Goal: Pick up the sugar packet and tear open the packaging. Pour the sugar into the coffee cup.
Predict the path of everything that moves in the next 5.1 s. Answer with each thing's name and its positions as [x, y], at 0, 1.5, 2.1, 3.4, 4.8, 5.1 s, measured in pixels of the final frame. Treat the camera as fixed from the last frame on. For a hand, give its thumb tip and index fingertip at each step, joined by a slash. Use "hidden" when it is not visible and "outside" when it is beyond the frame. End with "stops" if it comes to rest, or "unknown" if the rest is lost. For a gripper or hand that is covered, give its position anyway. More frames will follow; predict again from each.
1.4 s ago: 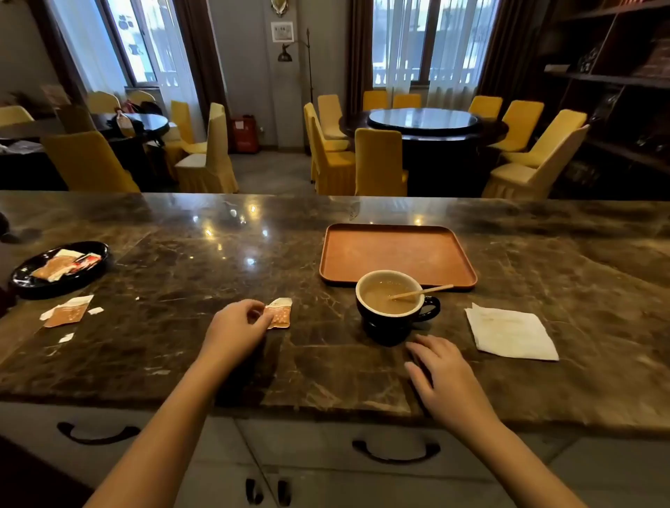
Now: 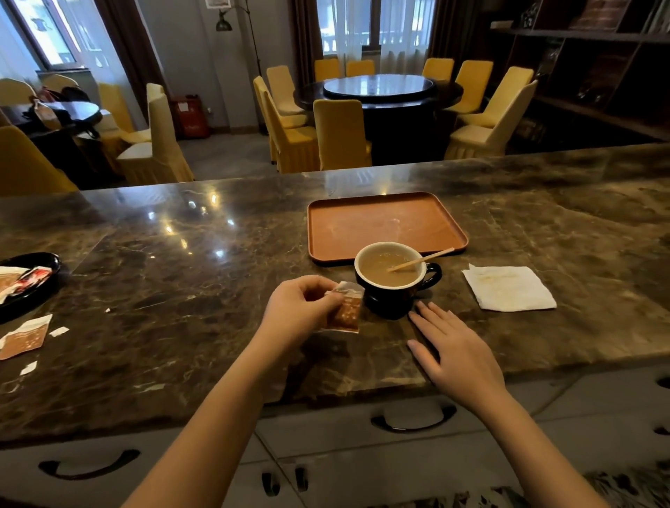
brown and white sugar packet: [347, 307] [399, 206] [388, 223] [387, 226] [390, 221] [391, 221]
left hand: [339, 293]/[345, 288] [388, 207]/[391, 205] [383, 227]/[380, 218] [385, 230]/[382, 231] [391, 229]/[386, 237] [391, 233]/[386, 222]
right hand: [411, 338]/[409, 307] [404, 199]/[403, 209] [396, 221]/[389, 222] [393, 224]/[389, 225] [393, 230]/[390, 228] [393, 230]/[390, 228]

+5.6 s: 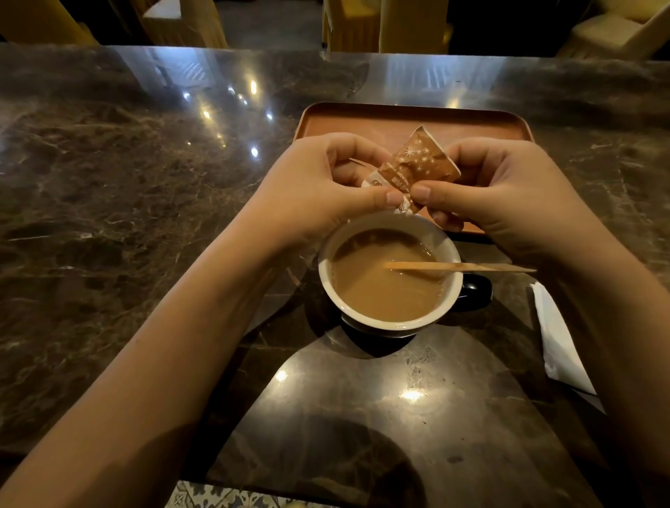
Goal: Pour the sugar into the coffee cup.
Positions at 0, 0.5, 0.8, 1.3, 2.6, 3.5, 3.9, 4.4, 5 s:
left hand: [406, 200]/[401, 167] [411, 199]/[407, 158] [410, 201]/[413, 158] [413, 197]/[406, 155] [412, 202]/[403, 157] [408, 199]/[404, 180] [408, 203]/[400, 179] [406, 202]/[395, 175] [410, 197]/[404, 174]
right hand: [408, 194]/[407, 184] [412, 187]/[411, 179] [415, 183]/[411, 174] [408, 188]/[404, 178] [416, 185]/[414, 179] [416, 186]/[412, 178] [415, 188]/[412, 178] [417, 187]/[413, 177] [419, 181]/[417, 174]

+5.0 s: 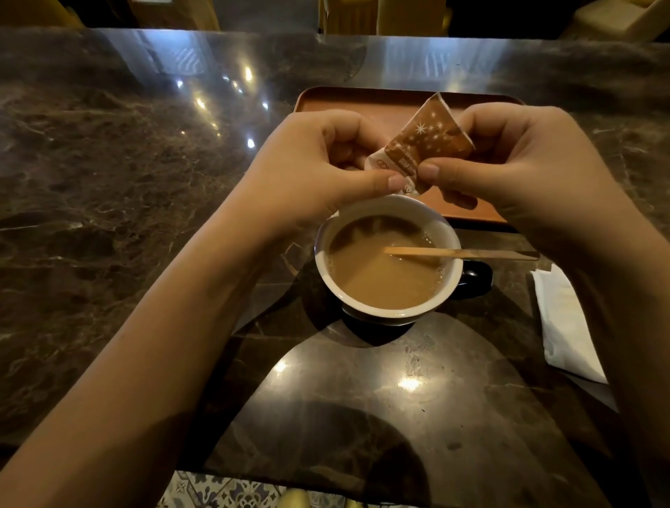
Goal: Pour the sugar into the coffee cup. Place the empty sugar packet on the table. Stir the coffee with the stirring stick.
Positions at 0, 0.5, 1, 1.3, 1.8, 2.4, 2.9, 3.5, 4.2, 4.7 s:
brown and white sugar packet: [421, 145] [421, 147] [417, 156] [437, 156] [515, 155] [533, 173] [377, 264] [206, 300] [186, 290] [172, 282]
wooden stirring stick: [462, 253] [462, 253] [462, 253] [462, 253] [462, 253] [462, 253] [462, 253] [462, 253] [418, 284] [418, 267]
left hand: [409, 181]/[403, 157] [413, 185]/[403, 162] [409, 185]/[403, 163] [413, 161]/[413, 147] [474, 216]/[467, 195] [472, 169]/[510, 132] [352, 240]/[369, 201] [197, 276]/[203, 276] [242, 259]/[238, 217] [317, 307]/[303, 244]
right hand: [418, 164]/[416, 157] [415, 169]/[414, 160] [422, 164]/[413, 147] [441, 150]/[436, 142] [538, 192]/[496, 161] [538, 137]/[510, 121] [391, 233]/[369, 214] [515, 270]/[517, 230] [472, 251]/[432, 277] [469, 256]/[434, 258]

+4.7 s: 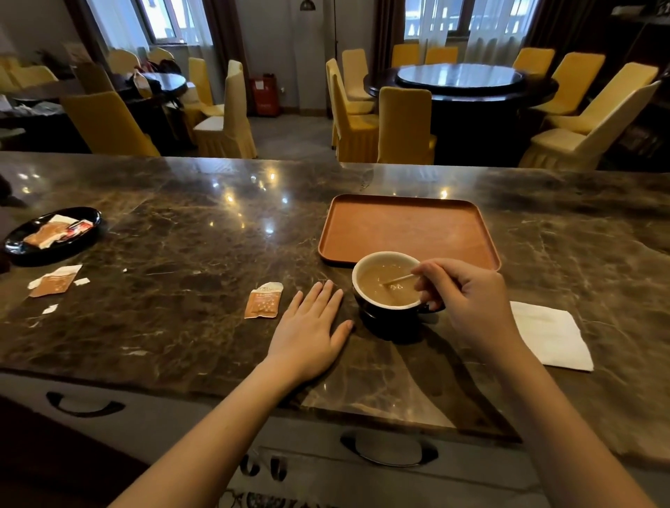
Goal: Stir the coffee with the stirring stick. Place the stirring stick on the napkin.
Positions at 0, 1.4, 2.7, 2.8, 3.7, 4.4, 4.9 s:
wooden stirring stick: [405, 278] [407, 282] [435, 263] [435, 260] [485, 279] [535, 343] [528, 360]
right hand: [424, 267]/[410, 268] [427, 260]/[414, 269] [460, 232]/[445, 236] [465, 230]/[449, 233] [562, 254]/[530, 260] [548, 384]/[550, 361] [526, 398]/[531, 373]

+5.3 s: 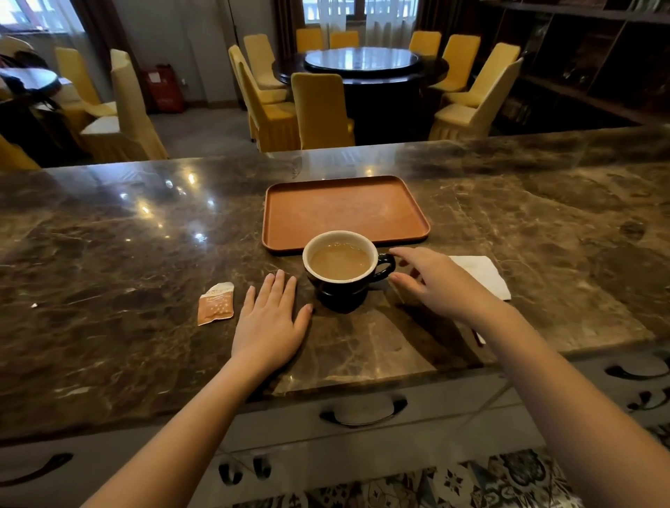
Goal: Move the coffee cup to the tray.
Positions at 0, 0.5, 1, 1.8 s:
black coffee cup with white rim: [340, 267] [340, 267] [346, 251] [340, 195]
right hand: [389, 272]/[386, 246] [378, 257]/[368, 270] [383, 244]/[374, 254] [371, 188]/[364, 197]

